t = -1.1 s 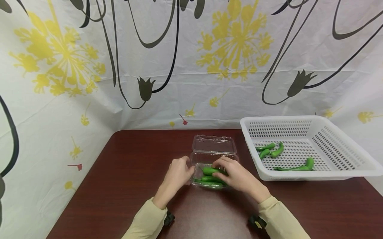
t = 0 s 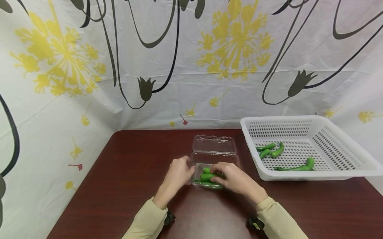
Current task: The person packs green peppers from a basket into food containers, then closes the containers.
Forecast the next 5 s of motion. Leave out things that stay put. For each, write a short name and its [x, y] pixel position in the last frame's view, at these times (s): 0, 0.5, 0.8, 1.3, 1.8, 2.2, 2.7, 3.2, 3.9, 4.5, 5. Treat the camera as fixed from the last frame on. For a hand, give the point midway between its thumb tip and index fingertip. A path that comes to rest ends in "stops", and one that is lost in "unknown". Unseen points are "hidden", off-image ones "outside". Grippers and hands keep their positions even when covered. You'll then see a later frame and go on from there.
light green pepper: [208, 171] [208, 171] [208, 171] [208, 171] [211, 168] [212, 168] [212, 169] [213, 169] [217, 170] stops
right hand: [214, 178] [214, 179] [213, 180] [215, 179] [218, 177] [218, 178] [218, 177] [220, 172] [226, 166] [227, 163] [229, 160]

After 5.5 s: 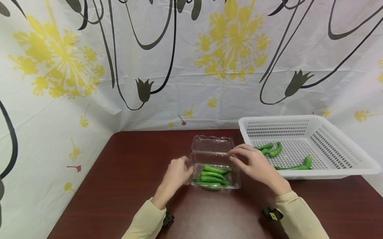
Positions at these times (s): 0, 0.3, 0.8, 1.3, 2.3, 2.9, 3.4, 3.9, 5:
right hand: [234, 157] [236, 155] [243, 152] [247, 150] [255, 147] [259, 148] [261, 150] [263, 150] [266, 156]

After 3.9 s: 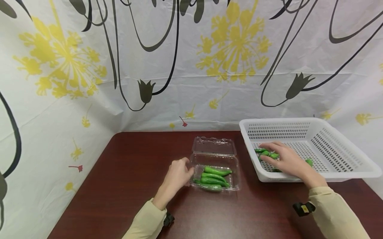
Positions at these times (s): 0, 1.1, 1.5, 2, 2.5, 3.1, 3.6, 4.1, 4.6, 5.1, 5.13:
long slender green pepper: [277, 171] [277, 171] [277, 171] [277, 171] hidden hidden hidden hidden [285, 170] [283, 160] [283, 160]
right hand: [264, 152] [266, 158] [267, 161] [270, 166] [271, 168] [272, 170] [277, 171] [279, 171] [277, 167] [273, 159] [273, 159]

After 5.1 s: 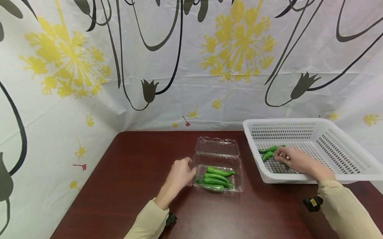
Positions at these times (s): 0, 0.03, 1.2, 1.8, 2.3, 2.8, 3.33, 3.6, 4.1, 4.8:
long slender green pepper: [287, 161] [287, 161] [285, 154] [281, 153] [277, 151] [271, 154] [264, 156] [260, 157] [256, 157] [250, 158]
right hand: [277, 160] [277, 160] [277, 154] [274, 150] [270, 149] [264, 153] [260, 158] [257, 159] [254, 158] [247, 158]

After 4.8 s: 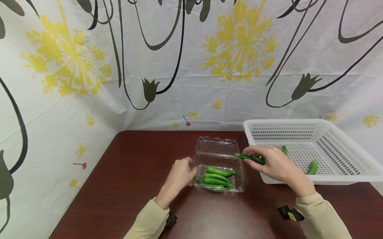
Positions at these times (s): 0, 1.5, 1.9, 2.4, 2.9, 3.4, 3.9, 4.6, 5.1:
long slender green pepper: [251, 158] [238, 159] [235, 159] [233, 160] [231, 159] [229, 161] [224, 162] [222, 163] [218, 165]
right hand: [247, 159] [236, 159] [234, 161] [234, 161] [232, 162] [230, 162] [227, 164] [224, 164] [221, 166]

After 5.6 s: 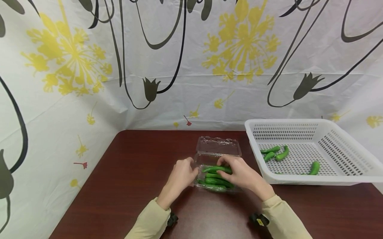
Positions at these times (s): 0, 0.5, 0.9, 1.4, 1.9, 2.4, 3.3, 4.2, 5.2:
long slender green pepper: [218, 169] [216, 171] [215, 173] [214, 175] [214, 176] [214, 176] [215, 177] stops
light green pepper: [219, 170] [219, 170] [219, 170] [219, 170] [219, 170] [211, 168] [213, 166] stops

